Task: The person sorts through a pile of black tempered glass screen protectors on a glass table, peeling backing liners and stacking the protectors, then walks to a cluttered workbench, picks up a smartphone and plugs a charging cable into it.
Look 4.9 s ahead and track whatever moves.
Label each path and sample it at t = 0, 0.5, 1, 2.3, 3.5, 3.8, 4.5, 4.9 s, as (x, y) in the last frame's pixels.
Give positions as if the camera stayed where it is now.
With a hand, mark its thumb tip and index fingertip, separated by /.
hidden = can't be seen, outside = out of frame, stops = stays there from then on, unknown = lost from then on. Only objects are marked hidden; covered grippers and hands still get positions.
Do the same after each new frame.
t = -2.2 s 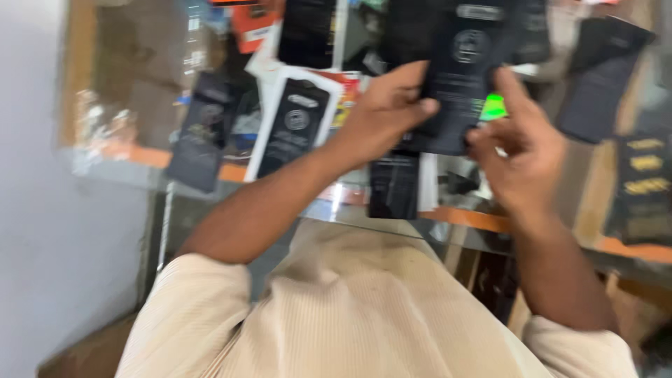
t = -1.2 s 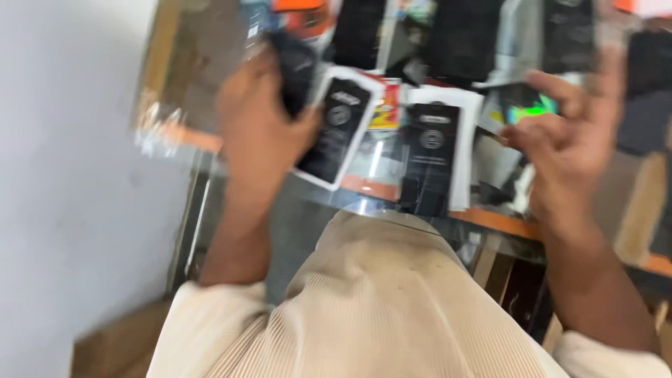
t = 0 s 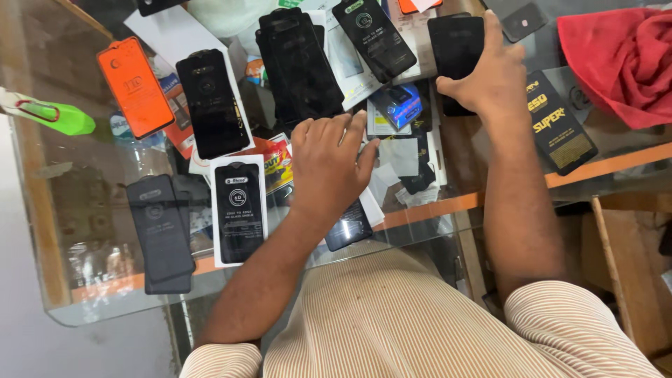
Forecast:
black tempered glass screen protector: (460, 58) (458, 29) (396, 65) (398, 83) (327, 82) (310, 89) hidden hidden
black tempered glass screen protector: hidden (420, 54) (333, 64) (308, 120) (255, 114) (258, 112) (301, 117) (305, 117)
left hand: (377, 141)/(364, 111) (376, 138)/(360, 109) (338, 104)/(329, 98) (270, 86)/(276, 65) (176, 98)/(194, 116) (176, 96)/(195, 111) (260, 86)/(263, 109) (255, 84)/(271, 89)
right hand: (442, 87)/(498, 12) (440, 52)/outside (400, 79)/(396, 64) (431, 74)/(402, 56) (361, 70)/(350, 48) (335, 76)/(337, 51) (340, 138)/(330, 100) (315, 168)/(325, 100)

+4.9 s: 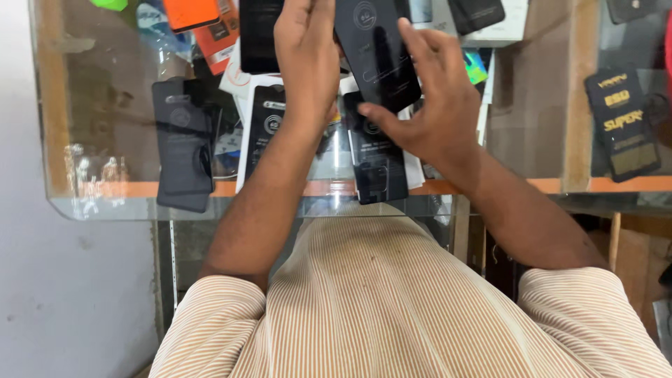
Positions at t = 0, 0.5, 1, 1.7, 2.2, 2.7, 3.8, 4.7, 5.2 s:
black tempered glass screen protector: (376, 42) (502, 94) (462, 146) hidden hidden hidden hidden hidden hidden
left hand: outside/(341, 1) (340, 2)/outside (412, 276)/(424, 271) (205, 360)/(199, 353) outside outside outside outside outside
right hand: (364, 107)/(406, 24) (472, 136)/(525, 94) (421, 216)/(456, 177) outside outside outside outside outside outside

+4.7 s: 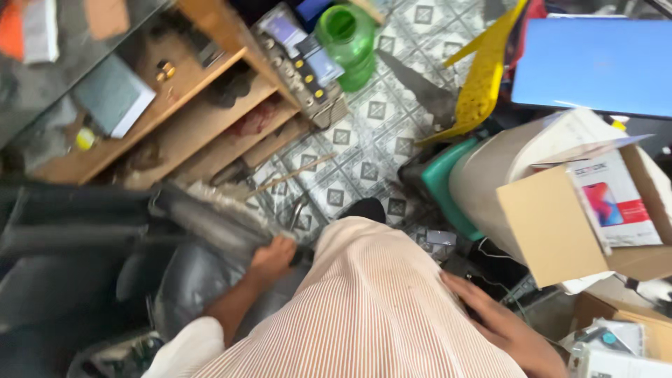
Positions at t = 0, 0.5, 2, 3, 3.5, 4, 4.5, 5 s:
left hand: (294, 270)/(296, 248) (323, 129)/(315, 123) outside outside outside outside outside outside
right hand: (461, 314)/(447, 274) (514, 263)/(497, 254) outside outside outside outside outside outside

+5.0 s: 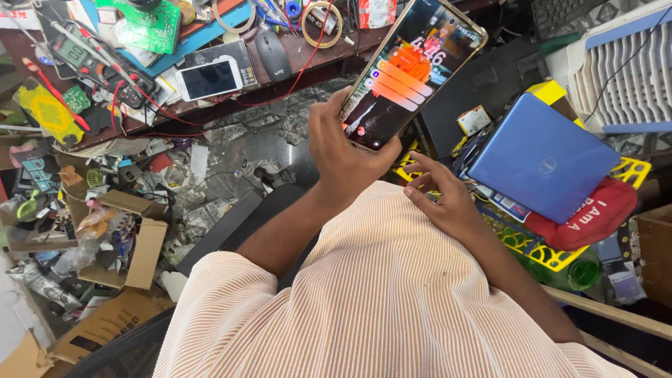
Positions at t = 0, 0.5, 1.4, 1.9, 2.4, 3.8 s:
smartphone in a clear case: (410, 73) (442, 87) (501, 154) (478, 158) (438, 170) (277, 0)
left hand: (387, 128)/(348, 90) (435, 163)/(384, 112) (450, 161)/(447, 154) (429, 150)/(443, 153) (440, 163)/(464, 149) (290, 12)/outside
right hand: (406, 189)/(411, 149) (437, 180)/(443, 143) (527, 171)/(485, 149) (507, 163)/(456, 158) (490, 155)/(436, 137) outside

